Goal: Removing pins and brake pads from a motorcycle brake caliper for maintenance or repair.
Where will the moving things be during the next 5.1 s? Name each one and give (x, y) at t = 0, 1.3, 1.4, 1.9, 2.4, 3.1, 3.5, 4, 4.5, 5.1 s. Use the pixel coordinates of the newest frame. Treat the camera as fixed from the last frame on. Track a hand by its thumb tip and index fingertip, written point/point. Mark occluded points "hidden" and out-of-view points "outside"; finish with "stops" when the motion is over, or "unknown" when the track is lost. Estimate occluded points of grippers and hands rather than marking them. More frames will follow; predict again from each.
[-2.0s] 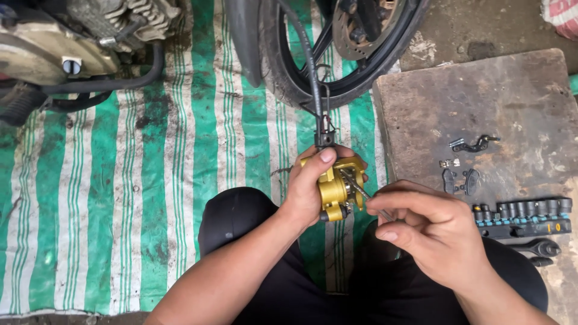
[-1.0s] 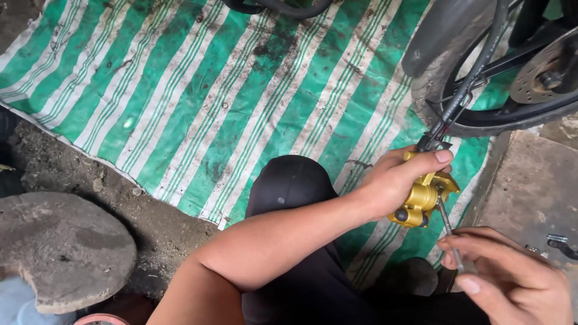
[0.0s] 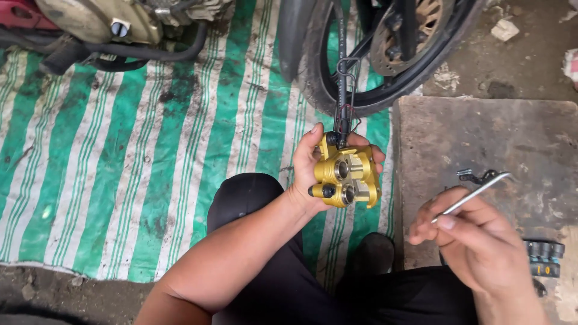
gold brake caliper with hose: (345, 176) (347, 191) (352, 191) (366, 194) (378, 186) (381, 190) (373, 188) stops
silver L-shaped hex key: (473, 194) (402, 192) (402, 191) (393, 177) (416, 173) (411, 176) (409, 177) stops
left hand: (318, 126)/(361, 142) (329, 146)/(369, 166) (336, 146)/(373, 166) (350, 149)/(384, 168) (367, 231)/(365, 210) (371, 225)/(369, 208) (356, 216)/(354, 228) (364, 219)/(361, 207) (355, 206)/(351, 226) (360, 224)/(356, 212)
right hand: (445, 222)/(435, 211) (372, 233)/(369, 194) (379, 214)/(369, 183) (386, 195)/(367, 192) (400, 192)/(392, 182) (396, 199)/(389, 184) (388, 199)/(386, 191) (388, 195)/(386, 189) (386, 195)/(384, 191) (388, 200)/(386, 190)

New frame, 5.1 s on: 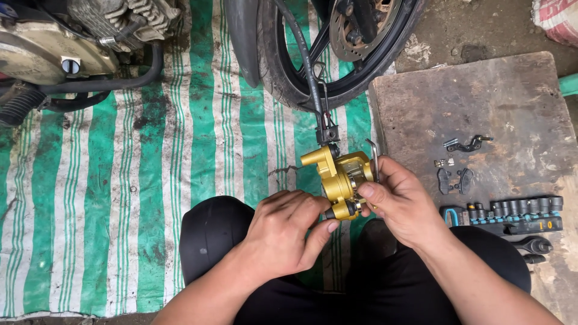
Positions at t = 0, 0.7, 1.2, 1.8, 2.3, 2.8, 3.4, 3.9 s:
gold brake caliper with hose: (341, 181) (340, 183) (339, 185) (341, 183) (347, 181) (350, 182) (315, 192) (294, 184)
silver L-shaped hex key: (376, 162) (379, 162) (368, 165) (383, 165) (393, 163) (391, 165) (353, 182) (371, 174)
left hand: (334, 221)/(326, 209) (327, 215)/(331, 218) (335, 222)/(328, 223) (333, 240)/(310, 212) (342, 214)/(319, 209) (315, 200)/(317, 199) (293, 151)/(322, 153) (310, 159)/(296, 147)
right hand: (363, 189)/(359, 178) (370, 182)/(354, 170) (362, 188)/(348, 172) (356, 188)/(358, 178) (356, 194)/(368, 183) (361, 191)/(367, 184) (340, 209)/(337, 192) (382, 191)/(367, 193)

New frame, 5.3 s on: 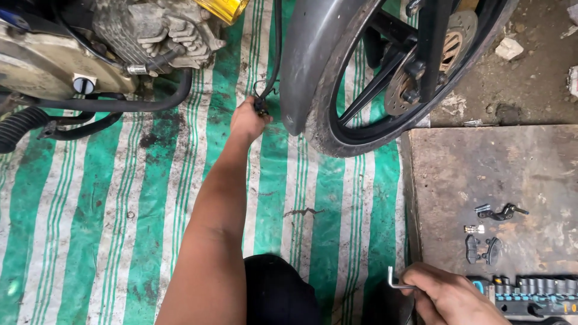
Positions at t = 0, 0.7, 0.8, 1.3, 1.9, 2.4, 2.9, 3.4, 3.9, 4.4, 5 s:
gold brake caliper with hose: (263, 111) (395, 115) (395, 115) (395, 115) (395, 115) (395, 115) hidden hidden hidden hidden hidden
silver L-shaped hex key: (400, 285) (390, 282) (391, 287) (387, 293) (394, 300) (539, 271) outside outside outside outside outside
left hand: (268, 121)/(259, 108) (268, 123)/(259, 105) (267, 139)/(259, 128) unknown
right hand: (427, 301)/(409, 292) (421, 300)/(402, 290) (421, 304)/(405, 294) (407, 300)/(406, 306) (415, 306)/(415, 312) (475, 293)/(472, 276) outside/(484, 319) outside outside outside outside

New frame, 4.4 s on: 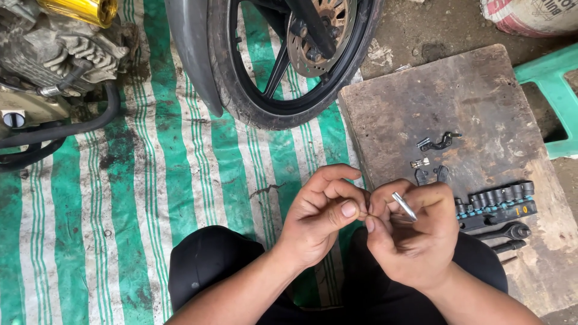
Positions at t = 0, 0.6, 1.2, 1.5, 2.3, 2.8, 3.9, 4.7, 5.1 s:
silver L-shaped hex key: (405, 208) (402, 221) (405, 216) (400, 221) (393, 227) (400, 224) (384, 173) (354, 187) (359, 191)
left hand: (355, 209)/(356, 174) (357, 210)/(359, 175) (352, 207)/(355, 173) (355, 209)/(356, 174) (354, 208)/(356, 174) (353, 206)/(355, 174) (343, 186)/(331, 149) (329, 197)/(334, 154) (331, 200)/(334, 152)
right hand: (370, 227)/(411, 209) (372, 223)/(410, 210) (370, 223)/(413, 211) (370, 223)/(411, 212) (369, 221)/(409, 213) (373, 222)/(401, 208) (370, 196)/(361, 180) (362, 198)/(351, 184) (361, 201)/(355, 191)

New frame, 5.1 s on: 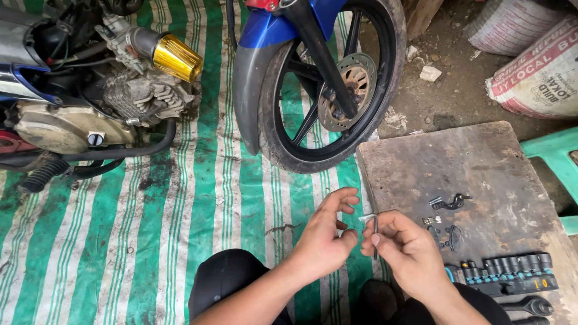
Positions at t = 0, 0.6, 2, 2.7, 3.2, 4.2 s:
silver L-shaped hex key: (376, 228) (374, 212) (416, 236) stops
left hand: (349, 235)/(355, 193) (349, 217)/(350, 200) (354, 272)/(356, 254) (297, 173)/(324, 175) (353, 198)/(362, 167) (335, 169)/(358, 160)
right hand: (376, 240)/(371, 230) (381, 234)/(378, 224) (432, 241)/(432, 240) (339, 183)/(349, 156) (355, 150)/(344, 151) (370, 144)/(351, 155)

